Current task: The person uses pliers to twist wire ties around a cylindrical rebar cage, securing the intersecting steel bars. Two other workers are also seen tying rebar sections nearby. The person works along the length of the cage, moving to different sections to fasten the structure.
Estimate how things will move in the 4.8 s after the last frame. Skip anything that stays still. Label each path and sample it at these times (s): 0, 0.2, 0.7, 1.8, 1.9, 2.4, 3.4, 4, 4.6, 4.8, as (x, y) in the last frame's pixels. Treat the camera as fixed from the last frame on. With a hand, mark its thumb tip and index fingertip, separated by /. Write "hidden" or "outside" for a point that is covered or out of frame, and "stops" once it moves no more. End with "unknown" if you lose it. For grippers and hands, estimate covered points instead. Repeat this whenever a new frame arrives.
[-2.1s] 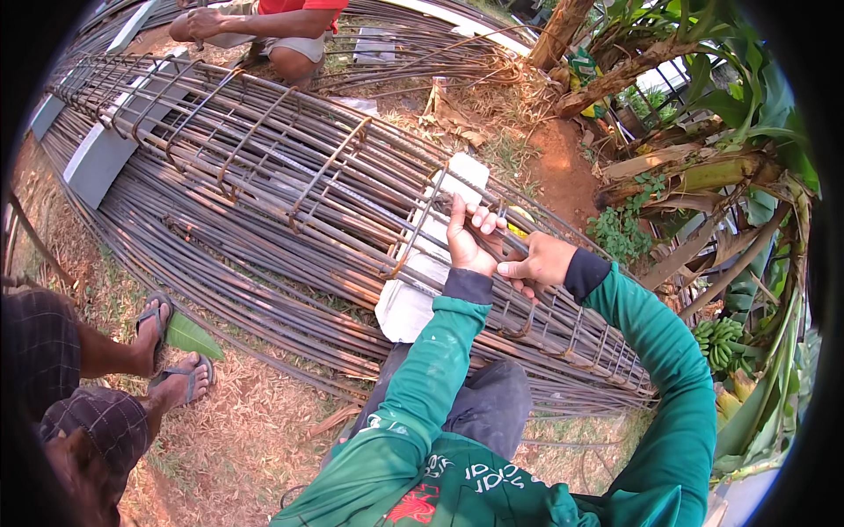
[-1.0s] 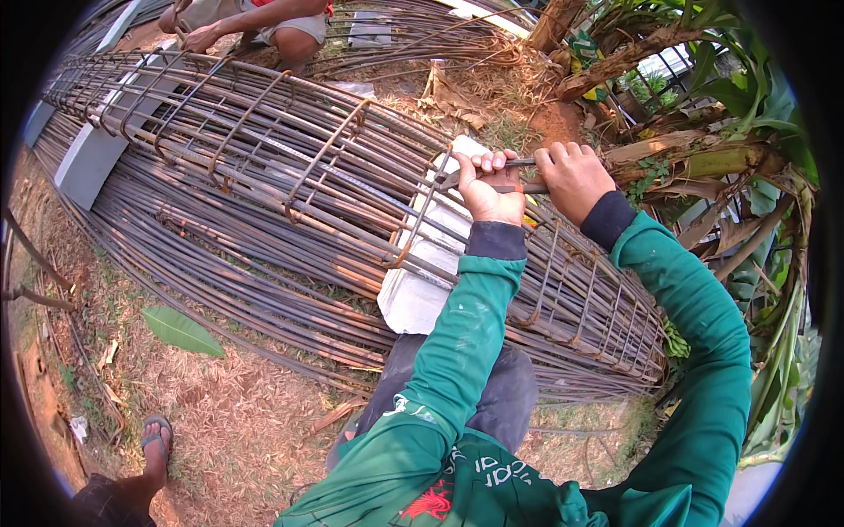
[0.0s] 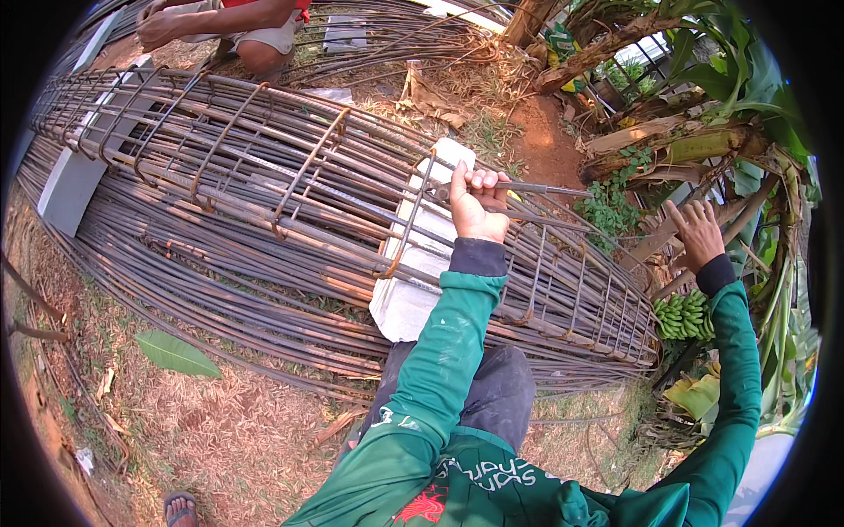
long-handled steel pliers: (498, 196) (486, 189) (470, 186) (482, 204) (484, 205) (486, 198) (598, 354) (623, 363) (592, 395) (597, 400)
thin tie wire: hidden hidden hidden hidden hidden hidden (579, 337) (613, 349) (578, 396) (585, 392)
left hand: (458, 162)/(466, 183) (439, 159)/(449, 178) (420, 176)/(457, 166) (430, 179)/(461, 180) (430, 185)/(462, 182) (426, 176)/(463, 178) (594, 328)/(593, 322) (620, 347)/(619, 342) (582, 401)/(586, 375) (587, 405)/(589, 379)
right hand: (683, 266)/(672, 197) (583, 256)/(577, 156) (518, 200)/(535, 188) (516, 215)/(532, 202) (517, 221)/(535, 221) (514, 219)/(534, 223) (558, 383)/(547, 355) (581, 395)/(566, 377) (572, 430)/(546, 429) (574, 440)/(551, 446)

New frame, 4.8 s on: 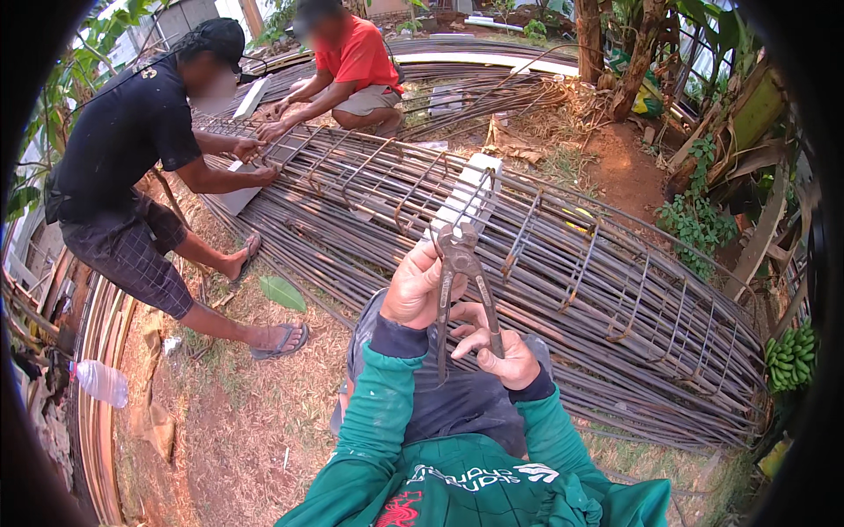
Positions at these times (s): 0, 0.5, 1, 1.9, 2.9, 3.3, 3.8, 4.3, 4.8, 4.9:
long-handled steel pliers: (463, 267) (538, 226) (601, 315) hidden (503, 343) stops
thin tie wire: (434, 242) (479, 255) (363, 215) (374, 199) (386, 238) (404, 235) (401, 233) (422, 269) (418, 268) (430, 275)
left hand: (439, 258)/(458, 246) (470, 235)/(474, 231) (358, 201)/(362, 197) (371, 161)/(378, 163) (382, 205)/(384, 204) (407, 218)/(406, 216) (407, 214)/(405, 213) (403, 220)/(403, 217) stops
right hand: (479, 355)/(454, 354) (498, 328)/(486, 316) (576, 354)/(563, 362) (375, 226)/(374, 227) (388, 256)/(380, 262) (394, 249)/(398, 243) (392, 243)/(395, 240) (428, 223)/(433, 226) (425, 222)/(427, 219) (439, 254)/(439, 253)

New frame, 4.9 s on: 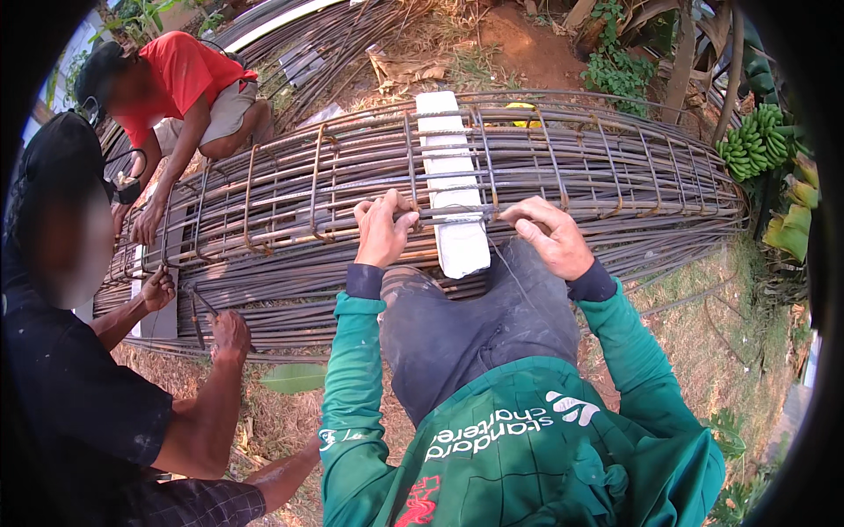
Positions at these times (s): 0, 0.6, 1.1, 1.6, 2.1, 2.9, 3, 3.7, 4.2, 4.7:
long-handled steel pliers: (584, 274) (584, 274) (584, 274) (584, 274) (584, 274) (584, 274) (584, 274) (584, 274) (585, 275) (590, 295)
thin tie wire: (505, 261) (442, 209) (437, 228) (428, 234) (427, 324) (425, 223) (428, 233) (479, 294) (474, 301) (468, 309)
left hand: (411, 215)/(404, 208) (414, 210)/(405, 204) (415, 213)/(406, 207) (408, 211)/(402, 207) (410, 211)/(405, 209) (419, 216)/(418, 210) (419, 220)/(420, 212) (421, 219)/(418, 215) (400, 224)/(401, 213) (421, 243)/(429, 239)
right hand: (513, 235)/(505, 233) (463, 236)/(449, 211) (455, 263)/(447, 241) (446, 265)/(441, 250) (467, 389)/(462, 398) (436, 241)/(433, 240) (434, 243)/(436, 242) (428, 237)/(431, 253) (566, 287)/(590, 286) (582, 309)/(582, 309)

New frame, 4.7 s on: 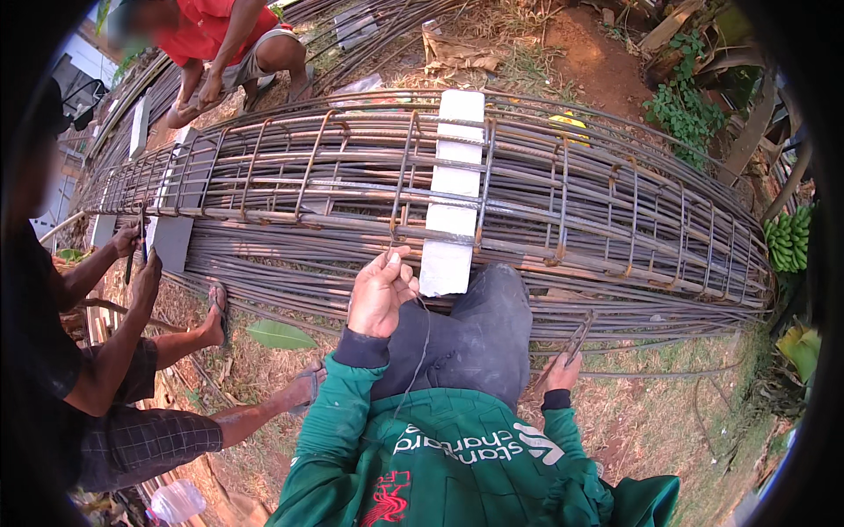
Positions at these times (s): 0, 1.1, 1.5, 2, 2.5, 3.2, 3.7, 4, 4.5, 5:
long-handled steel pliers: (578, 340) (425, 273) (420, 270) (446, 280) (433, 283) (456, 265) (435, 284) (443, 292) (452, 292) (466, 272)
thin tie wire: (425, 329) (423, 341) (440, 357) hidden hidden hidden hidden hidden hidden hidden
left hand: (396, 253)/(408, 248) (409, 254)/(428, 259) (419, 251)/(433, 256) (455, 234)/(454, 239) (438, 224)/(446, 246) (443, 217)/(457, 246) (432, 224)/(447, 242) (434, 223)/(442, 252) (433, 221)/(447, 250) (446, 221)/(463, 251)
right hand: (565, 351)/(565, 350) (444, 294)/(445, 292) (436, 283)/(434, 289) (449, 325)/(469, 303) (442, 327)/(443, 329) (482, 307)/(495, 289) (439, 329)/(449, 330) (461, 356)/(462, 341) (577, 430)/(595, 410) (483, 312)/(505, 291)

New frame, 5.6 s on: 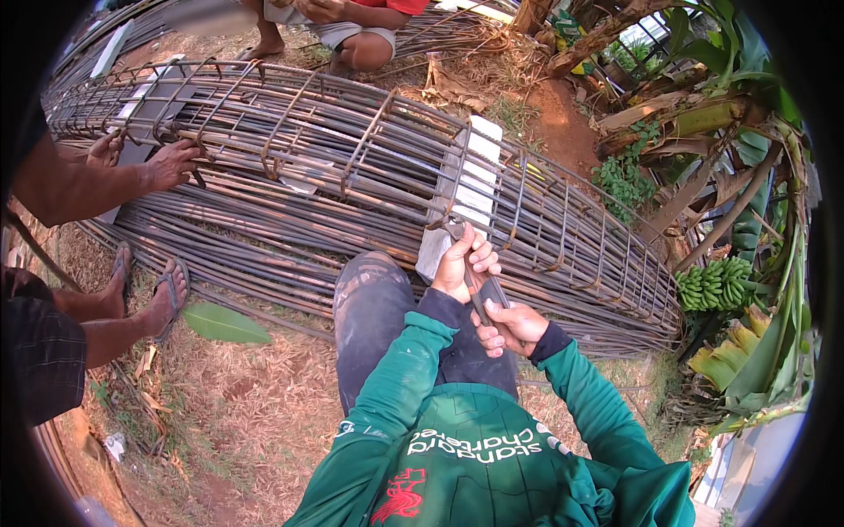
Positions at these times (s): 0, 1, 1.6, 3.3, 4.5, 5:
long-handled steel pliers: (476, 274) (492, 272) (483, 270) (462, 285) (537, 267) (570, 246)
thin tie wire: hidden hidden hidden hidden (422, 266) (488, 293)
left hand: (462, 221)/(473, 246) (474, 221)/(484, 245) (470, 221)/(480, 245) (449, 236)/(463, 255) (452, 275)/(444, 263) (484, 279)/(478, 270)
right hand: (487, 299)/(479, 322) (488, 322)/(517, 285) (483, 312)/(498, 308) (483, 337)/(480, 303) (539, 305)/(543, 271) (519, 284)/(515, 255)

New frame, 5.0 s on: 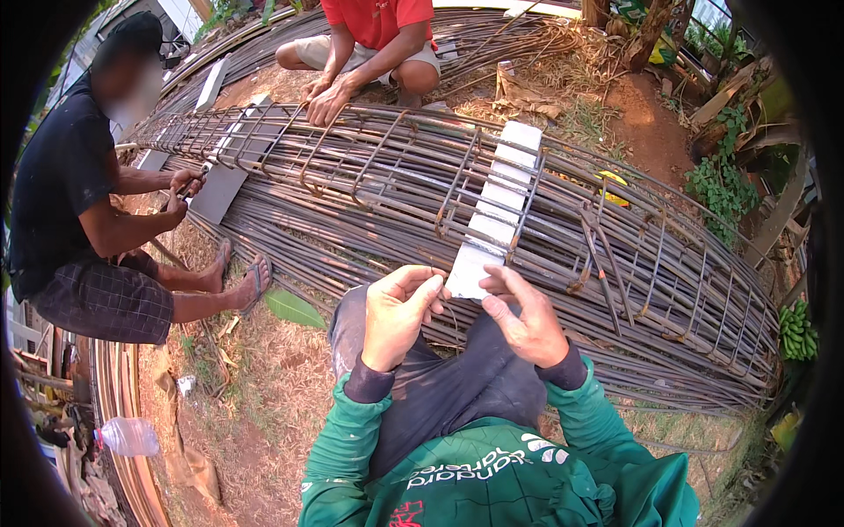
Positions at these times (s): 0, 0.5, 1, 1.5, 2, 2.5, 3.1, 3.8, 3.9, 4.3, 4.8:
thin tie wire: (446, 298) (388, 217) (355, 194) (381, 170) (379, 168) (376, 169) (372, 178) (386, 164) (384, 164) (377, 169) (378, 177)
left hand: (437, 282)/(439, 273) (379, 192)/(386, 188) (344, 171)/(347, 169) (381, 164)/(375, 167) (382, 167)/(381, 168) (364, 177)/(365, 177) (365, 182)/(371, 182) (375, 184)/(384, 183) (373, 183)/(381, 179) (380, 172)/(384, 177) (386, 174)/(380, 183)
right hand: (495, 295)/(498, 262) (396, 235)/(389, 222) (363, 204)/(367, 211) (371, 186)/(379, 177) (379, 166)/(388, 169) (382, 160)/(385, 163) (380, 156)/(384, 162) (392, 144)/(397, 145) (388, 143)/(391, 145) (383, 158)/(381, 159) (383, 183)/(379, 177)

